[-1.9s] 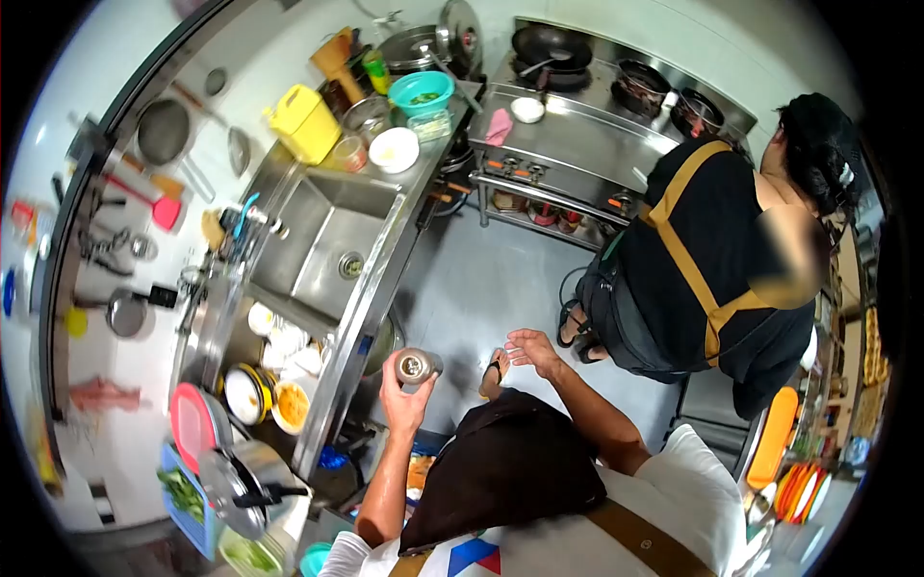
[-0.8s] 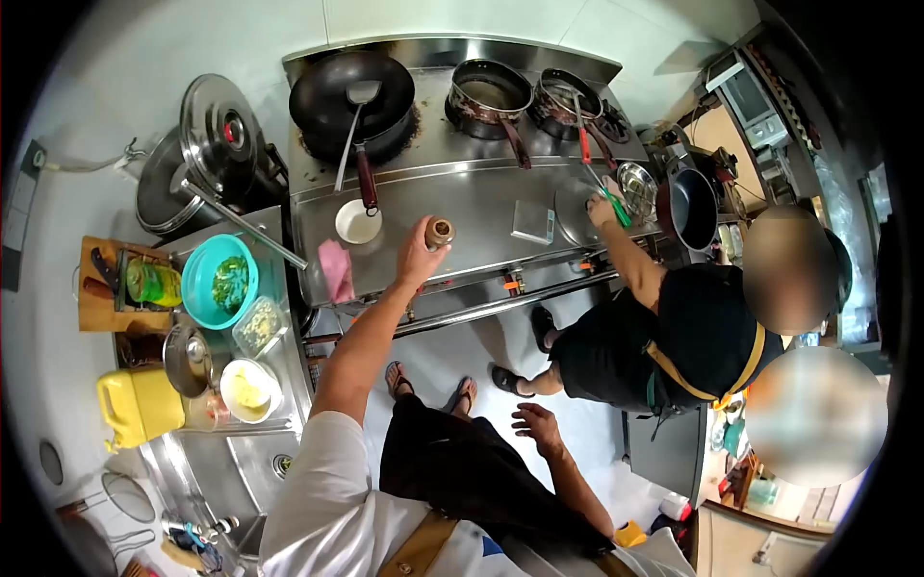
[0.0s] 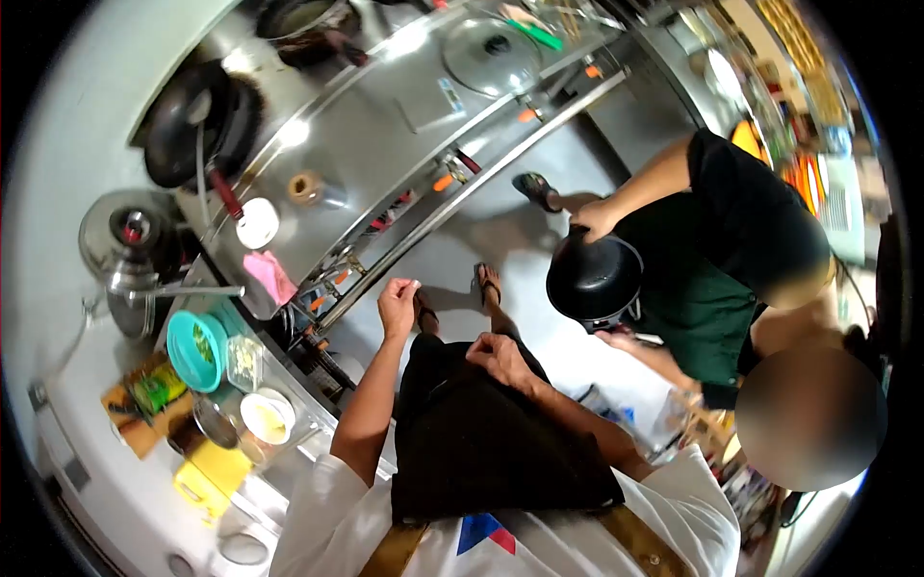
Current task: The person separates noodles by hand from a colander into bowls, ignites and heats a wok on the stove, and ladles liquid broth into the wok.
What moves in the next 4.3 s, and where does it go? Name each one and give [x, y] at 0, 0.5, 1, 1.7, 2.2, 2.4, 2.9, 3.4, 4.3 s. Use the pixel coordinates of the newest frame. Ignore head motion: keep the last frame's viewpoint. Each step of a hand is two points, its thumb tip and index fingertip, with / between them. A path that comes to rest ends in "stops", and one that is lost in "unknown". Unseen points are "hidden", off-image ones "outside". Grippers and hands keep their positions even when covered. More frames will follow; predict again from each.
large soy sauce bottle with red label: hidden hidden hidden [507, 280] [397, 200] [368, 213] [313, 263] [282, 272] [270, 287]
small gold soy sauce bottle cap: hidden hidden hidden [543, 221] [405, 139] [348, 147] [402, 110] [447, 94] [461, 108]
left hand: [415, 282]/[412, 285] [413, 216]/[413, 216] [427, 193]/[421, 192] [507, 273]/[493, 262] [409, 208]/[392, 202] [378, 220]/[363, 218] [308, 235]/[302, 248] [305, 230]/[287, 242] [302, 231]/[277, 227]
right hand: [472, 353]/[476, 353] [500, 342]/[491, 349] [511, 366]/[510, 361] [563, 220]/[570, 217] [422, 140]/[409, 124] [387, 124]/[357, 127] [414, 113]/[392, 108] [455, 97]/[437, 89] [470, 111]/[453, 102]

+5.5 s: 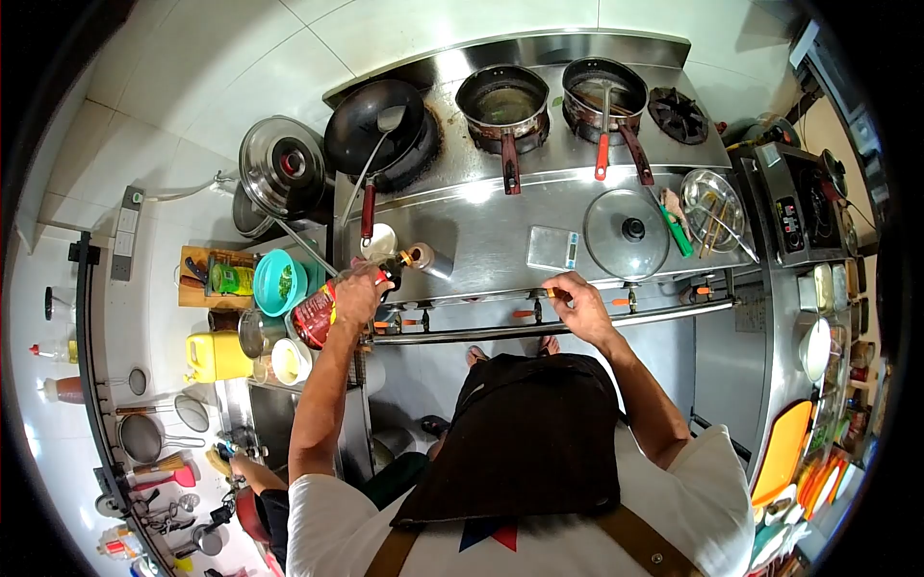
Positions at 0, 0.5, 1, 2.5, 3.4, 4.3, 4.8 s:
large soy sauce bottle with red label: [339, 300] [336, 300] [334, 298] [332, 293] [366, 309] [399, 391] [457, 382]
small gold soy sauce bottle cap: [550, 293] [550, 295] [548, 295] [533, 294] [445, 296] [408, 377] [508, 394]
left hand: [392, 285]/[377, 263] [392, 284]/[373, 277] [392, 283]/[374, 274] [395, 282]/[375, 269] [382, 304]/[373, 299] [405, 389]/[413, 376] [484, 409]/[474, 395]
right hand: [557, 299]/[549, 286] [555, 303]/[546, 289] [553, 303]/[546, 289] [538, 300]/[530, 288] [447, 308]/[449, 287] [416, 386]/[411, 369] [507, 397]/[517, 391]

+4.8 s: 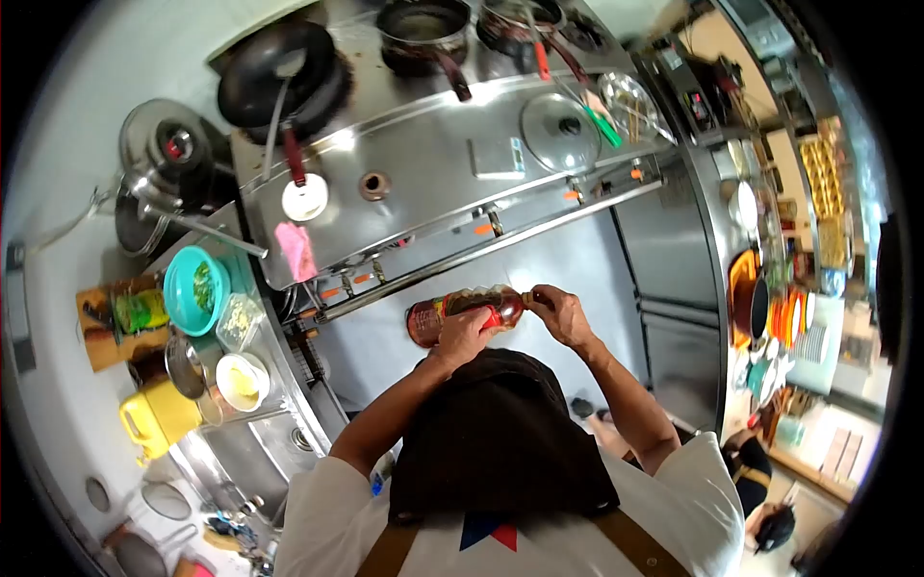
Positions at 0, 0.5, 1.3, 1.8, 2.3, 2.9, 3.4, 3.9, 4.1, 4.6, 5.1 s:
large soy sauce bottle with red label: [462, 313] [457, 265] hidden hidden hidden hidden hidden hidden hidden hidden hidden
small round dispenser lid: hidden hidden hidden hidden hidden [742, 423] [738, 428] [707, 364] [672, 324] [439, 187] [373, 178]
left hand: [505, 329]/[486, 319] [457, 265]/[451, 263] [441, 236]/[435, 233] [450, 312]/[436, 302] [559, 336]/[549, 324] [608, 378]/[599, 364] [623, 366]/[614, 353] [510, 398]/[505, 394] [517, 372]/[504, 363] [412, 329]/[394, 318] [382, 214]/[342, 189]
right hand: [532, 302]/[535, 295] [532, 362]/[535, 355] [549, 372]/[550, 370] [654, 392]/[653, 392] [725, 412]/[724, 415] [742, 419]/[741, 429] [737, 426]/[738, 431] [705, 366]/[712, 360] [667, 330]/[674, 315] [446, 201]/[432, 173] [386, 184]/[362, 171]

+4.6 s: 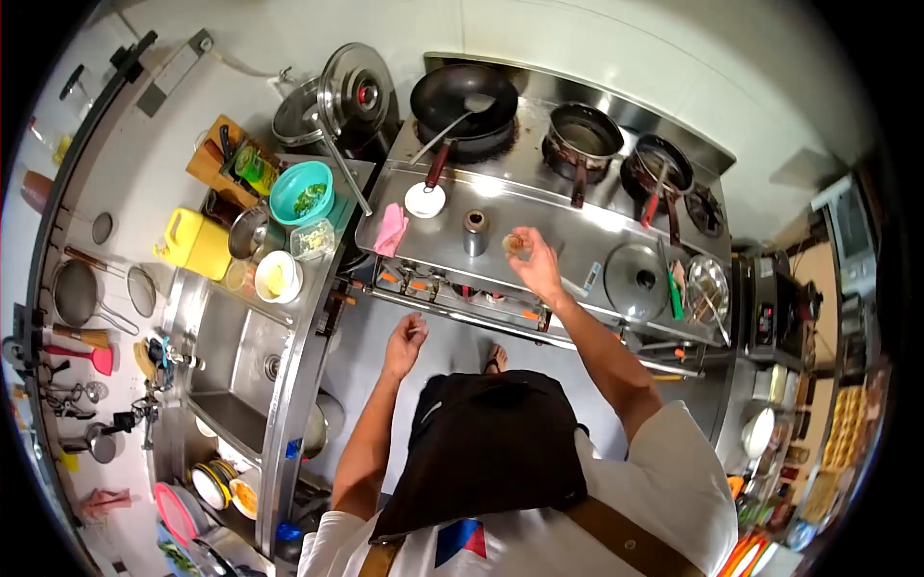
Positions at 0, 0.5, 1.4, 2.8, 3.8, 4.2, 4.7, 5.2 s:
small glass sauce dispenser bottle: [475, 232] [478, 231] [484, 234] [480, 235] [445, 244] [246, 261] [203, 259] [225, 254]
small round dispenser lid: [515, 245] [479, 214] [471, 219] [470, 216] [438, 231] [231, 252] [192, 255] [203, 247]
left hand: [426, 334]/[420, 319] [467, 244]/[454, 208] [472, 238]/[463, 209] [477, 240]/[467, 211] [452, 242]/[430, 222] [249, 249]/[228, 249] [201, 253]/[187, 255] [200, 282]/[197, 285]
right hand: [513, 258]/[517, 233] [483, 223]/[474, 204] [464, 216]/[484, 217] [472, 223]/[483, 210] [453, 208]/[463, 189] [402, 241]/[407, 226] [307, 258]/[312, 242] [237, 242]/[240, 261]

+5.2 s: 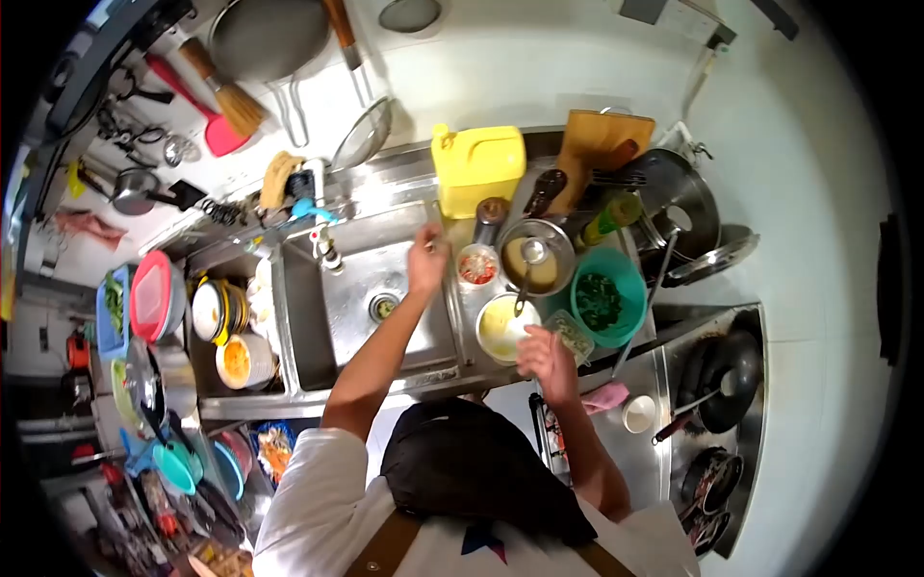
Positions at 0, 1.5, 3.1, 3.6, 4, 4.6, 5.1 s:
left hand: [447, 238]/[437, 228] [339, 280]/[352, 277] [329, 306]/[333, 301] [479, 457]/[490, 450] [553, 562]/[562, 561] outside outside
right hand: [556, 334]/[528, 331] [334, 293]/[336, 293] [417, 400]/[410, 383] outside [378, 576]/[382, 575] outside outside

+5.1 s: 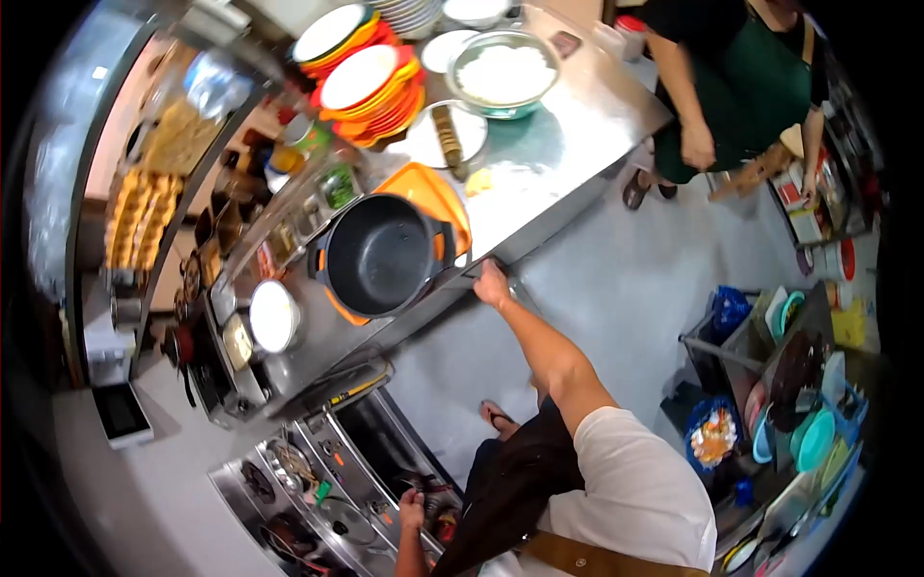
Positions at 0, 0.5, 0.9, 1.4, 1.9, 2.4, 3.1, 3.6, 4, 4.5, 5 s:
metal colander of noodles in teal basin: [502, 74] [502, 74] [502, 74] [502, 74] [502, 74] [504, 71] [546, 124] [551, 265] [463, 467] [426, 563] outside
stainless steel fridge door: [556, 216] [599, 236] [579, 237] [545, 232] hidden hidden hidden hidden hidden hidden hidden
left hand: [421, 492]/[416, 489] [464, 364]/[454, 365] [438, 372]/[438, 361] [405, 374]/[404, 362] [384, 374]/[384, 367] [445, 391]/[445, 389] [520, 150]/[519, 151] [521, 325]/[523, 315] [455, 524]/[456, 513] outside outside
right hand: [478, 278]/[482, 267] [569, 349]/[568, 332] [538, 334]/[541, 317] [490, 295]/[502, 278] [539, 243]/[537, 239] [539, 37]/[538, 48] [577, 89]/[573, 91] [590, 217]/[584, 217] [472, 442]/[469, 434] [401, 556]/[402, 547] outside/[416, 573]

